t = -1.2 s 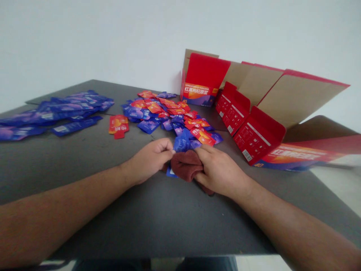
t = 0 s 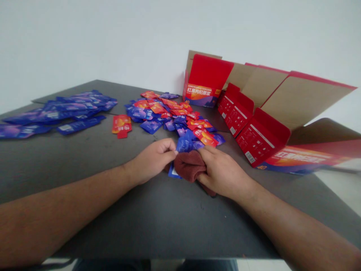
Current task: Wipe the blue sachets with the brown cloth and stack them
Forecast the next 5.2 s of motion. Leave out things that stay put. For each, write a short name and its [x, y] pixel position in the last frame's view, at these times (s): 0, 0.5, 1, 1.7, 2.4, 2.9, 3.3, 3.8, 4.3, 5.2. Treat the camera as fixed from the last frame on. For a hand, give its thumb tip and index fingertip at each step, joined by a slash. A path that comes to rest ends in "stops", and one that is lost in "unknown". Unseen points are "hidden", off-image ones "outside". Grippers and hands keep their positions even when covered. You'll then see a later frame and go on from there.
blue sachet: [182, 150] [183, 155] [183, 151] [182, 153] [182, 156] [182, 154] [182, 151] [182, 151] [182, 154] [182, 165]
brown cloth: [191, 166] [187, 176] [191, 167] [188, 173] [184, 181] [187, 174] [190, 167] [191, 166] [186, 178] [202, 152]
right hand: [200, 171]/[198, 165] [197, 177]/[195, 171] [199, 172]/[198, 166] [197, 174]/[196, 169] [194, 181]/[191, 173] [195, 176]/[194, 169] [197, 172]/[197, 166] [199, 172]/[197, 166] [196, 178]/[194, 172] [205, 158]/[199, 147]

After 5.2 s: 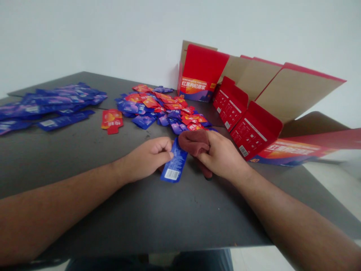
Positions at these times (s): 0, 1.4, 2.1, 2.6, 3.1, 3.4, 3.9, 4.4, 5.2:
blue sachet: [175, 160] [172, 167] [176, 144] [175, 150] [176, 161] [175, 161] [174, 162] [174, 159] [162, 162]
brown cloth: [196, 146] [187, 158] [184, 162] [180, 172] [195, 147] [194, 147] [192, 150] [199, 142] [208, 155]
left hand: [174, 155]/[167, 158] [173, 153]/[167, 154] [170, 148]/[165, 151] [171, 148]/[165, 150] [173, 156]/[168, 159] [173, 156]/[167, 158] [172, 155]/[167, 157] [172, 154]/[165, 153] [177, 149]/[166, 166]
right hand: [199, 153]/[193, 141] [194, 165]/[191, 158] [191, 168]/[190, 161] [191, 171]/[190, 165] [198, 152]/[191, 142] [196, 154]/[189, 143] [196, 156]/[189, 145] [198, 143]/[196, 135] [205, 161]/[191, 144]

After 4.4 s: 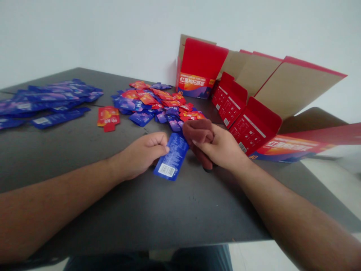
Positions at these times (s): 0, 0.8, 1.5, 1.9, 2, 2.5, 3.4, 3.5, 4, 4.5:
blue sachet: [173, 156] [159, 159] [178, 159] [176, 157] [177, 156] [173, 162] [170, 166] [172, 163] [172, 163] [170, 166]
brown cloth: [198, 139] [206, 152] [203, 148] [202, 142] [203, 137] [191, 147] [186, 154] [190, 148] [190, 149] [186, 154]
left hand: [170, 151]/[163, 150] [175, 146]/[164, 163] [174, 150]/[169, 155] [171, 148]/[166, 152] [171, 148]/[166, 152] [170, 149]/[166, 155] stops
right hand: [197, 140]/[195, 132] [203, 158]/[189, 140] [197, 139]/[194, 136] [196, 140]/[195, 134] [199, 139]/[197, 128] [195, 152]/[194, 145] [195, 159]/[189, 152] [195, 153]/[192, 146] [194, 154]/[192, 148] [194, 158]/[191, 151]

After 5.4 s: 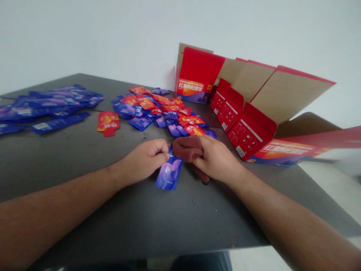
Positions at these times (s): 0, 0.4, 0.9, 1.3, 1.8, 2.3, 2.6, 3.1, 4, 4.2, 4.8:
blue sachet: [170, 167] [170, 168] [168, 172] [169, 171] [171, 168] [169, 171] [170, 169] [168, 171] [174, 148] [173, 151] [172, 153]
brown cloth: [190, 151] [188, 154] [185, 160] [186, 158] [189, 152] [186, 158] [187, 155] [185, 157] [182, 163] [180, 168] [176, 176]
right hand: [194, 157]/[191, 149] [194, 160]/[190, 152] [192, 163]/[189, 157] [192, 161]/[189, 155] [194, 158]/[190, 149] [192, 162]/[189, 154] [193, 161]/[189, 152] [192, 162]/[189, 154] [191, 168]/[190, 162] [190, 171]/[187, 164] [187, 175]/[183, 168]

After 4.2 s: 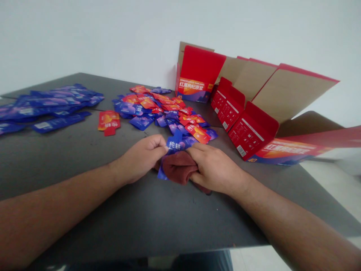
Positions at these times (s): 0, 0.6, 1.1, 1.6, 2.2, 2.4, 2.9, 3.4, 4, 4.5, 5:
brown cloth: [180, 167] [177, 175] [181, 166] [180, 170] [182, 165] [179, 176] [182, 166] [181, 168] [180, 165] [179, 168] [177, 175]

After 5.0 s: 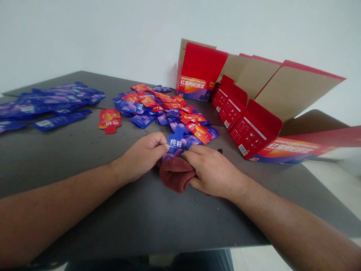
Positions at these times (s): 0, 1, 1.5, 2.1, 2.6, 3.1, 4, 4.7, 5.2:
blue sachet: [174, 151] [174, 146] [174, 150] [172, 163] [170, 169] [173, 166] stops
brown cloth: [178, 173] [181, 163] [179, 172] [190, 150] [187, 156] [193, 146] [189, 153] [189, 153] [192, 148]
left hand: [170, 147]/[164, 151] [170, 147]/[165, 151] [169, 147]/[164, 151] [169, 150]/[166, 153] [172, 154]/[168, 158] stops
right hand: [187, 173]/[184, 165] [190, 168]/[187, 160] [189, 172]/[185, 164] [196, 157]/[194, 150] [196, 158]/[192, 152] [197, 153]/[194, 144] [195, 158]/[190, 148] [194, 158]/[191, 149] [196, 154]/[191, 144]

